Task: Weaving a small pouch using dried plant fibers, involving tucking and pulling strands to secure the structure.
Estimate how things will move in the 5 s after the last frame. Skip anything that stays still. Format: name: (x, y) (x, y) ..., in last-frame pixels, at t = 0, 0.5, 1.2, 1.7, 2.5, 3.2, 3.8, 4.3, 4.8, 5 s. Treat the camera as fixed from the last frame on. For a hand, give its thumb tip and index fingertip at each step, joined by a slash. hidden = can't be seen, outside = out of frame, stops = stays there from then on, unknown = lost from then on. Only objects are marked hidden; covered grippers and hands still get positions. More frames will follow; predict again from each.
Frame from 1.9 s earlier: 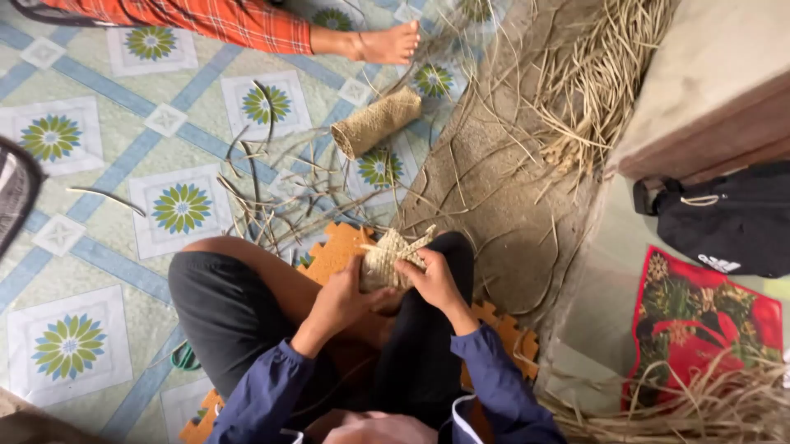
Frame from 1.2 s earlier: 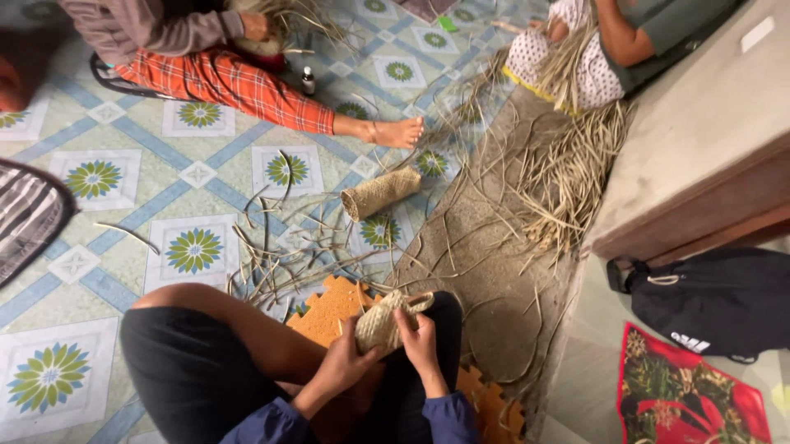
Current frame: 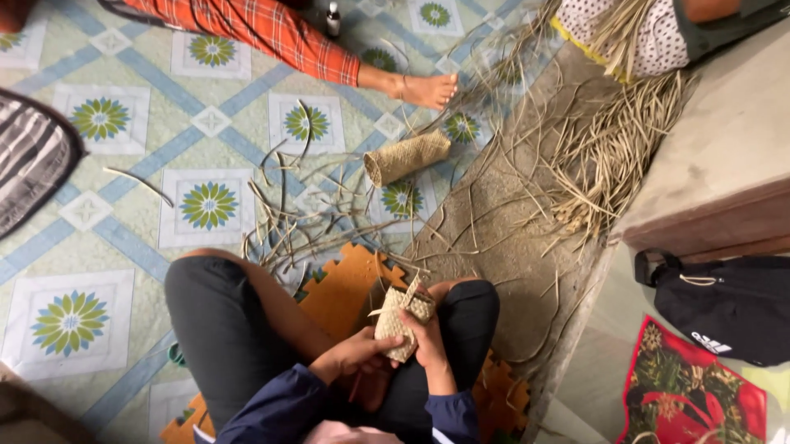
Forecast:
small woven pouch with loop handle: (402, 322) (369, 302) (377, 298) (417, 270) (417, 276) (415, 275) (425, 291) (407, 317) (409, 356) (421, 332)
tall woven cylinder: (407, 157) (407, 157) (407, 157) (414, 152) (371, 109) (363, 107) (358, 167) stops
thin pink weaving tool: (357, 384) (290, 372) (362, 439) (383, 224) (302, 136) (304, 148) (382, 342) (356, 361) hidden hidden
left hand: (398, 339)/(397, 354) (340, 351)/(339, 355) (357, 440)/(362, 420) (392, 173)/(373, 174) (350, 116)/(352, 120) (343, 121)/(345, 119) (423, 300)/(424, 287) (385, 304)/(390, 314) (393, 340)/(396, 336) (409, 342)/(406, 340)
right hand: (404, 316)/(416, 287) (369, 286)/(372, 288) (375, 284)/(389, 282) (437, 249)/(437, 259) (430, 260)/(429, 262) (427, 258)/(426, 261) (444, 271)/(441, 257) (426, 307)/(424, 306) (430, 355)/(432, 354) (427, 346)/(425, 340)

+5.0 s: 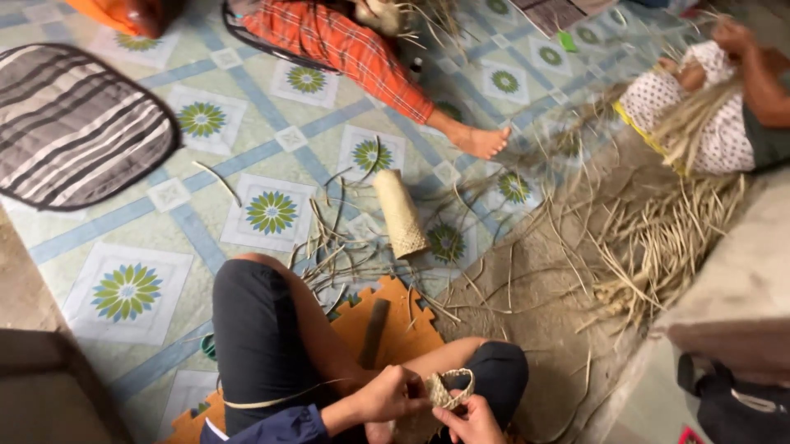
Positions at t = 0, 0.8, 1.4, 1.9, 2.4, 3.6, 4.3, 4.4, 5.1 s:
small woven pouch with loop handle: (434, 397) (451, 336) (440, 296) (442, 300) (451, 303) (441, 326) (452, 296) stops
thin pink weaving tool: hidden hidden (415, 367) (413, 367) hidden (367, 305) hidden hidden hidden
left hand: (421, 406)/(419, 403) (442, 368)/(430, 302) (420, 299)/(414, 295) (433, 308)/(424, 297) (432, 308)/(428, 308) (423, 347)/(441, 338) (439, 320)/(439, 312) (444, 317)/(439, 305) (446, 319)/(448, 316)
right hand: (438, 414)/(437, 408) (471, 344)/(464, 383) (477, 322)/(480, 310) (474, 319)/(473, 316) (459, 323)/(465, 330) (430, 359)/(429, 353) (466, 312)/(469, 310) (461, 315)/(463, 315) (463, 318)/(464, 322)

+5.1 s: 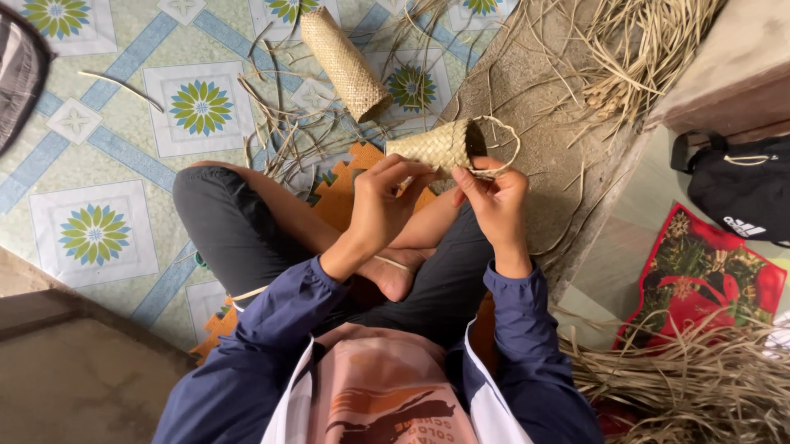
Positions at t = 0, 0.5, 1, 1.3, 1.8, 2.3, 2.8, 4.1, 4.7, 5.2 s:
small woven pouch with loop handle: (434, 149) (438, 155) (437, 156) (428, 153) (439, 152) (441, 165) (437, 178) (437, 233) (429, 235) (427, 238)
left hand: (435, 176)/(436, 171) (433, 177)/(431, 173) (426, 171)/(428, 172) (419, 174)/(435, 172) (434, 184)/(452, 176) (441, 189)/(437, 186) (438, 202)/(432, 199) (428, 226)/(440, 231) (425, 217)/(430, 217) (427, 209)/(424, 211)
right hand: (454, 169)/(456, 173) (456, 171)/(456, 173) (459, 169)/(461, 170) (459, 168)/(457, 166) (453, 163)/(459, 167) (454, 165)/(454, 166) (440, 189)/(442, 185) (435, 208)/(438, 219) (435, 213)/(428, 213) (432, 211)/(429, 211)

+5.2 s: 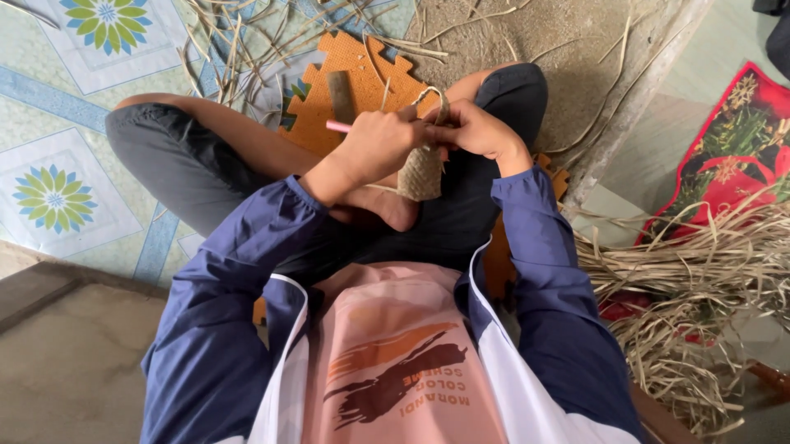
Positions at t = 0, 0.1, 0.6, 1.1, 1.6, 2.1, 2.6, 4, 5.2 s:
small woven pouch with loop handle: (420, 169) (421, 169) (420, 161) (420, 159) (421, 162) (419, 163) (413, 169) (412, 165) (431, 147)
thin pink weaving tool: (338, 126) (336, 148) (348, 174) (361, 202) (356, 189) (352, 176) (347, 164) hidden hidden
left hand: (415, 134)/(413, 136) (417, 144)/(412, 141) (411, 144)/(401, 150) (409, 150)/(408, 161) (419, 143)/(416, 136) (406, 141)/(409, 122) (409, 135)/(419, 123) (408, 164)/(417, 122) (421, 162)/(411, 162)
right hand: (422, 135)/(420, 135) (424, 135)/(421, 134) (426, 133)/(421, 131) (426, 148)/(422, 130) (423, 148)/(423, 130) (424, 137)/(452, 94) (406, 147)/(410, 148) (426, 154)/(447, 98) (422, 133)/(436, 115)

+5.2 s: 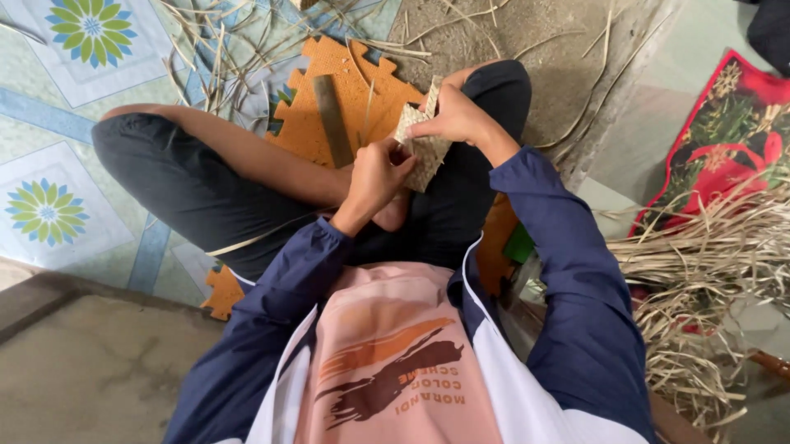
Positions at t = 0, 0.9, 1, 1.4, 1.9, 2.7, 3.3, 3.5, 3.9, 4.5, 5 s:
small woven pouch with loop handle: (422, 146) (420, 142) (417, 142) (413, 139) (406, 136) (408, 140) (411, 141) (410, 142) (410, 137) (405, 136) (405, 117)
thin pink weaving tool: hidden hidden (387, 219) (382, 212) (376, 203) (323, 183) (326, 171) (327, 167) (328, 150) (333, 156) (338, 177)
left hand: (413, 161)/(402, 161) (405, 152)/(407, 157) (398, 150)/(404, 155) (401, 145)/(398, 146) (394, 140)/(403, 151) (386, 157)/(393, 148) (389, 151)/(396, 144) (393, 150)/(397, 143) (392, 142)/(396, 135) (401, 139)/(396, 136) (404, 140)/(402, 136)
right hand: (412, 131)/(426, 113) (412, 134)/(424, 130) (418, 128)/(427, 125) (419, 135)/(424, 127) (416, 135)/(405, 128) (426, 138)/(405, 98) (426, 138)/(410, 100) (426, 138)/(409, 101) (450, 118)/(435, 107) (422, 137)/(421, 130) (423, 143)/(424, 137)

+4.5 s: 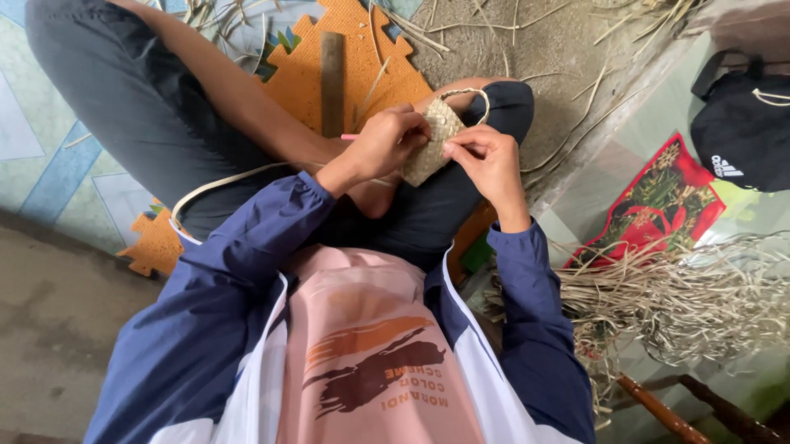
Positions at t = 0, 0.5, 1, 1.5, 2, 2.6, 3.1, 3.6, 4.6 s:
small woven pouch with loop handle: (431, 141) (437, 122) (436, 114) (445, 123) (458, 124) (461, 122) (454, 125) (450, 124) (454, 115)
thin pink weaving tool: (349, 136) (348, 159) (352, 162) (357, 165) (366, 164) (379, 163) (368, 153) stops
left hand: (426, 142)/(422, 137) (433, 146)/(430, 140) (433, 153)/(433, 148) (436, 142)/(437, 138) (438, 144)/(446, 135) (452, 131)/(457, 131) (446, 135)/(448, 133) stops
right hand: (447, 148)/(448, 141) (445, 153)/(447, 148) (456, 146)/(460, 140) (461, 138)/(469, 116) (481, 127)/(477, 119) (481, 128)/(477, 123) (463, 145)/(458, 138) (466, 139)/(470, 135) (470, 134)/(470, 130)

